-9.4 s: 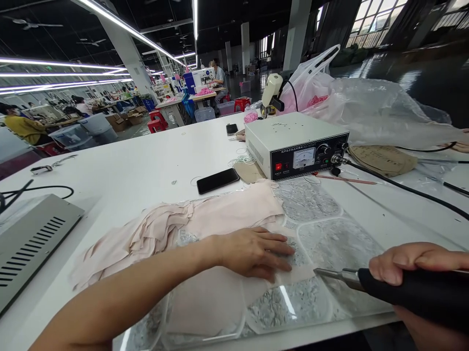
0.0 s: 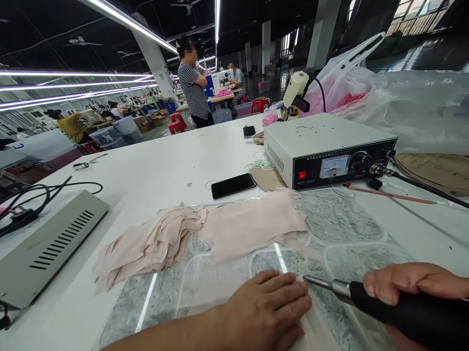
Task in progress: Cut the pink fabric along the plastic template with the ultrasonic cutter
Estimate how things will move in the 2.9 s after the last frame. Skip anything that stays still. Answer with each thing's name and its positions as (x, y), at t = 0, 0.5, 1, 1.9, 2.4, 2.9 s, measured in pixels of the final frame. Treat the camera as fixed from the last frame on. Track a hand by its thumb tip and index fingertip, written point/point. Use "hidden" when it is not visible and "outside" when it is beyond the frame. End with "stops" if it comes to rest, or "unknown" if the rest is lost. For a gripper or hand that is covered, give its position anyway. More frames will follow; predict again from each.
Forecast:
black handheld ultrasonic cutter: hidden hidden outside hidden hidden (457, 338)
single sheer pink fabric piece: (253, 307) (257, 309) (263, 311) (266, 310) (263, 305) (262, 314)
left hand: (307, 335)/(311, 302) (306, 331)/(314, 300) (308, 335)/(319, 309) (312, 338)/(320, 310) (304, 335)/(318, 310) (315, 345)/(320, 313)

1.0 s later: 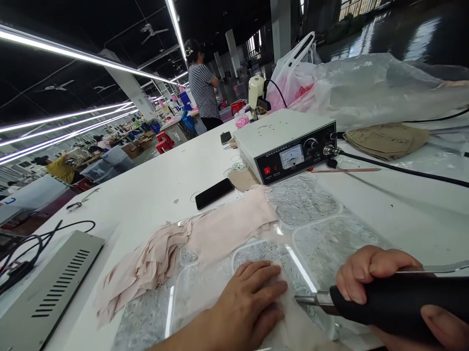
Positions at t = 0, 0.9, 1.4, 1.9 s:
black handheld ultrasonic cutter: (392, 300) hidden hidden (371, 284)

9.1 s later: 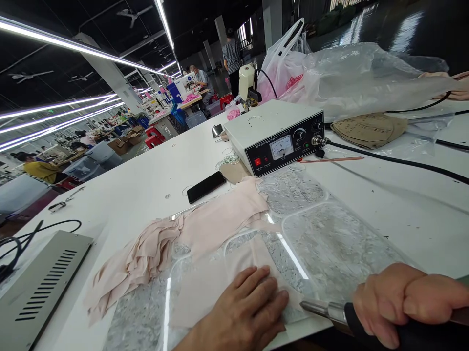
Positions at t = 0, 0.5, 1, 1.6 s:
black handheld ultrasonic cutter: (396, 327) (392, 316) (388, 303) (369, 290)

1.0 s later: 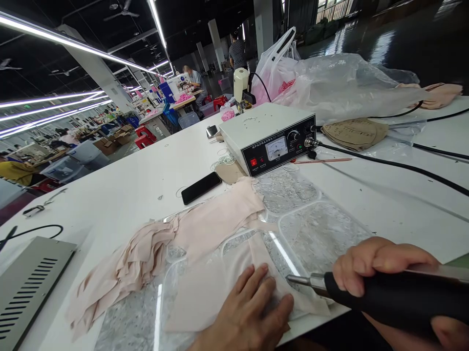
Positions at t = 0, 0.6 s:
black handheld ultrasonic cutter: (383, 294) (365, 283)
right hand: (446, 301)/(388, 265) (407, 311)/(372, 260)

